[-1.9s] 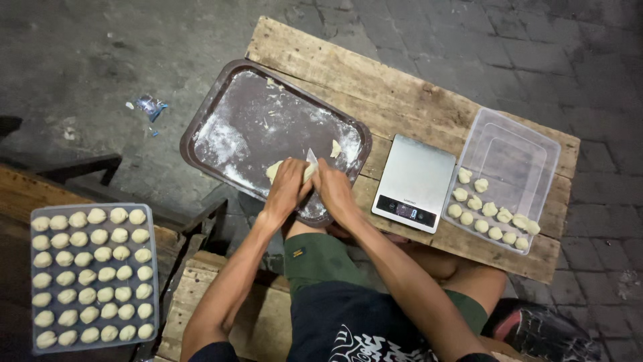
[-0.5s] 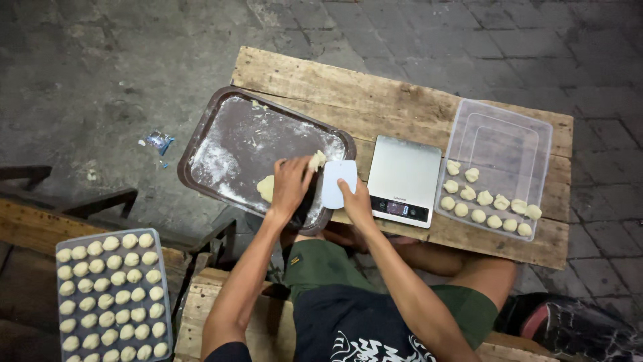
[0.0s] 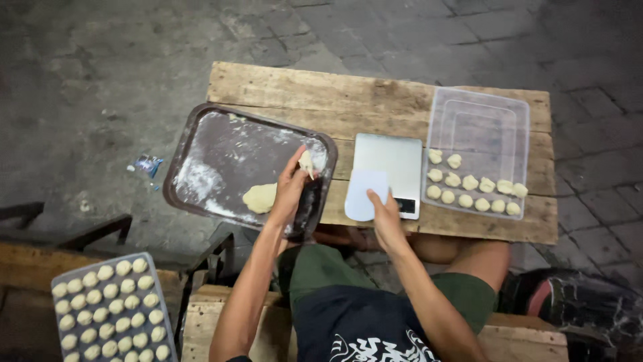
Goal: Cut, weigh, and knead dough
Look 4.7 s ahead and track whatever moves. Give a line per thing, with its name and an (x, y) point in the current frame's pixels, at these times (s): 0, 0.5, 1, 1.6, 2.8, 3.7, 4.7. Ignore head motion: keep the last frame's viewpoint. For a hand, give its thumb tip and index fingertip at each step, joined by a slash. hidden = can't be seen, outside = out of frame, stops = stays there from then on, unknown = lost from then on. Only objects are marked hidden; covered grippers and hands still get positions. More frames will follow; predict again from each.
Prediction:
white plastic dough scraper: (366, 194) (445, 208) (454, 208) (455, 210) stops
small dough portion: (306, 162) (369, 155) (384, 150) (392, 151) (401, 162) stops
left hand: (307, 178)/(305, 152) (370, 165)/(365, 152) (374, 154)/(383, 148) (390, 154)/(396, 160) (392, 173)/(403, 150) (377, 167)/(367, 147) (397, 179)/(399, 158)
right hand: (368, 192)/(373, 185) (452, 211)/(451, 203) (461, 213)/(459, 203) (463, 214)/(461, 206) (462, 218)/(460, 210) stops

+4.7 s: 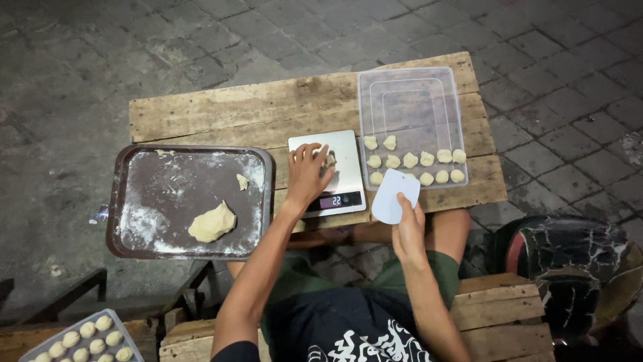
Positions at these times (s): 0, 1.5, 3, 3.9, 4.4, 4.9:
white plastic dough scraper: (395, 196) (235, 193) (394, 193) (399, 193) (412, 200) (420, 202)
small dough portion: (329, 159) hidden (328, 160) (326, 163) (334, 157) (353, 148)
left hand: (333, 175)/(330, 154) (249, 209)/(244, 205) (331, 170)/(330, 155) (281, 185)/(270, 169) (326, 170)/(341, 160) (354, 163)/(355, 154)
right hand: (402, 201)/(403, 193) (238, 209)/(244, 197) (398, 196)/(401, 186) (403, 196)/(405, 188) (414, 203)/(420, 196) (421, 202)/(423, 199)

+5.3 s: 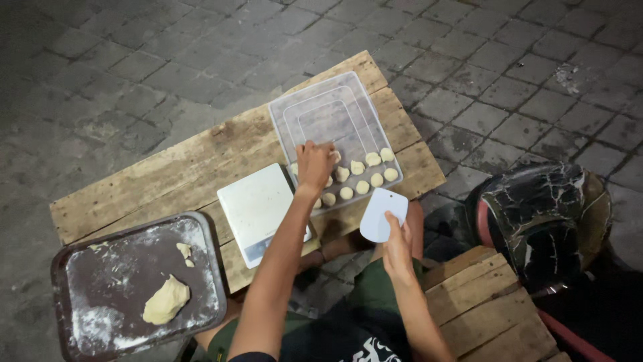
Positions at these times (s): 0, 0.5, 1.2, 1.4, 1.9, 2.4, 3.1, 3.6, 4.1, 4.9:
white plastic dough scraper: (383, 215) (381, 212) (321, 222) (256, 248) (166, 291) (168, 289) (188, 264) (223, 260) (283, 229) (346, 220)
large lump of dough: (166, 301) (166, 301) (166, 301) (166, 301) (179, 298) (182, 295) (181, 295) (176, 301) stops
small dough portion: hidden hidden hidden hidden hidden hidden (175, 280) (181, 273) (195, 248) (261, 204)
left hand: (339, 160)/(335, 154) (344, 164)/(342, 159) (256, 236)/(245, 228) (192, 287)/(170, 281) (180, 298)/(173, 291) (184, 296)/(174, 290) (188, 301)/(166, 291) (197, 282)/(184, 271) (200, 252)/(196, 246) (264, 207)/(261, 202)
right hand: (382, 210)/(393, 210) (380, 211)/(388, 206) (324, 223)/(326, 213) (250, 254)/(262, 242) (178, 304)/(182, 292) (182, 305)/(191, 294) (185, 271)/(194, 260) (218, 263)/(231, 258) (282, 233)/(286, 221) (348, 222)/(348, 222)

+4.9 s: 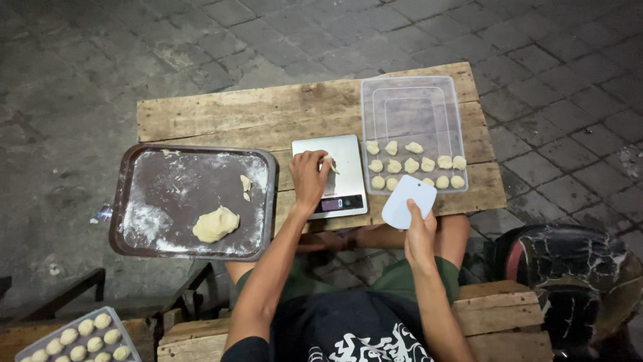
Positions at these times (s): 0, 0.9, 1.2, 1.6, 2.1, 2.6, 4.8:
white plastic dough scraper: (409, 202) (405, 200) (404, 199) (403, 201) (406, 203) (405, 203) (396, 206)
left hand: (331, 167)/(329, 161) (255, 199)/(250, 189) (247, 208)/(240, 197) (252, 205)/(251, 204) (321, 179)/(323, 176) (326, 182)/(310, 162) (220, 281)/(260, 242)
right hand: (411, 203)/(409, 205) (409, 199)/(408, 201) (410, 201)/(409, 203) (407, 201)/(406, 204) (411, 203)/(409, 206) (408, 203)/(406, 206) (400, 210)/(401, 203)

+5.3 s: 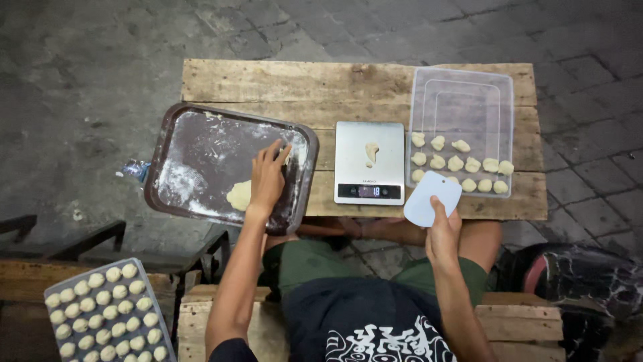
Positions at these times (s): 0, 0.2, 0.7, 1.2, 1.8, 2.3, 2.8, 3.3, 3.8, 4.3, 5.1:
white plastic dough scraper: (432, 199) (427, 197) (316, 180) (285, 164) (315, 165) (396, 204) (427, 212) (431, 212) (435, 212) stops
small dough scrap: (288, 156) (286, 157) (280, 164) (276, 167) (271, 171) stops
tiny dough bit: hidden hidden hidden hidden (282, 162) (322, 162) (367, 163) (374, 164) (374, 164) (374, 164) hidden
left hand: (277, 175)/(290, 155) (278, 174)/(292, 161) (284, 174)/(280, 167) (282, 173)/(282, 170) (276, 175)/(269, 172) (298, 165)/(296, 163) (362, 165)/(365, 162) (339, 161)/(340, 154) (339, 166)/(340, 160) (355, 169)/(356, 160) (371, 167)/(373, 147)
right hand: (435, 201)/(436, 198) (430, 198)/(432, 195) (314, 184)/(323, 176) (286, 177)/(290, 167) (311, 168)/(321, 162) (394, 207)/(395, 202) (428, 215)/(427, 209) (432, 215)/(430, 211) (436, 214)/(434, 209) (438, 215)/(434, 211) (435, 219)/(432, 218)

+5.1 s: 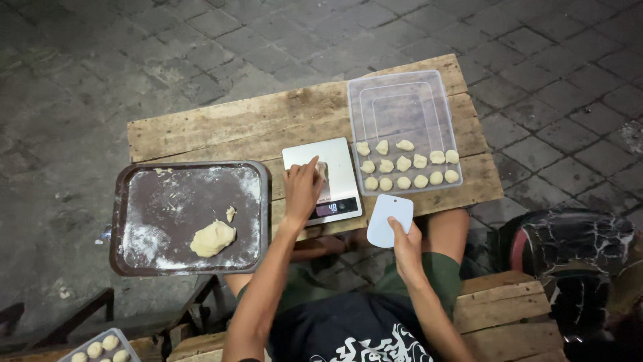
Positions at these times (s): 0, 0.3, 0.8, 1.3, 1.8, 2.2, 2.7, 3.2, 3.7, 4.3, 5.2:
white plastic dough scraper: (390, 220) (392, 222) (394, 222) (391, 223) (385, 226) (394, 227) (394, 227) (395, 227) (399, 227) (356, 221) (236, 224)
small dough portion: (320, 169) (321, 172) (318, 178) (321, 179) (388, 142) (427, 139) (421, 140) (423, 145) stops
left hand: (323, 185)/(319, 165) (323, 185)/(320, 172) (319, 188)/(318, 176) (323, 185)/(322, 179) (389, 154)/(393, 147) (426, 142)/(427, 142) (426, 144)/(419, 135) (410, 152)/(406, 145) (410, 142)/(400, 144) (300, 202)/(299, 196) (236, 247)/(213, 223)
right hand: (389, 223)/(388, 222) (393, 224)/(391, 223) (394, 222)/(392, 225) (390, 224)/(388, 226) (384, 228)/(381, 229) (396, 231)/(391, 231) (396, 230)/(391, 230) (398, 230)/(392, 226) (401, 231)/(396, 228) (356, 224)/(358, 220) (234, 230)/(240, 219)

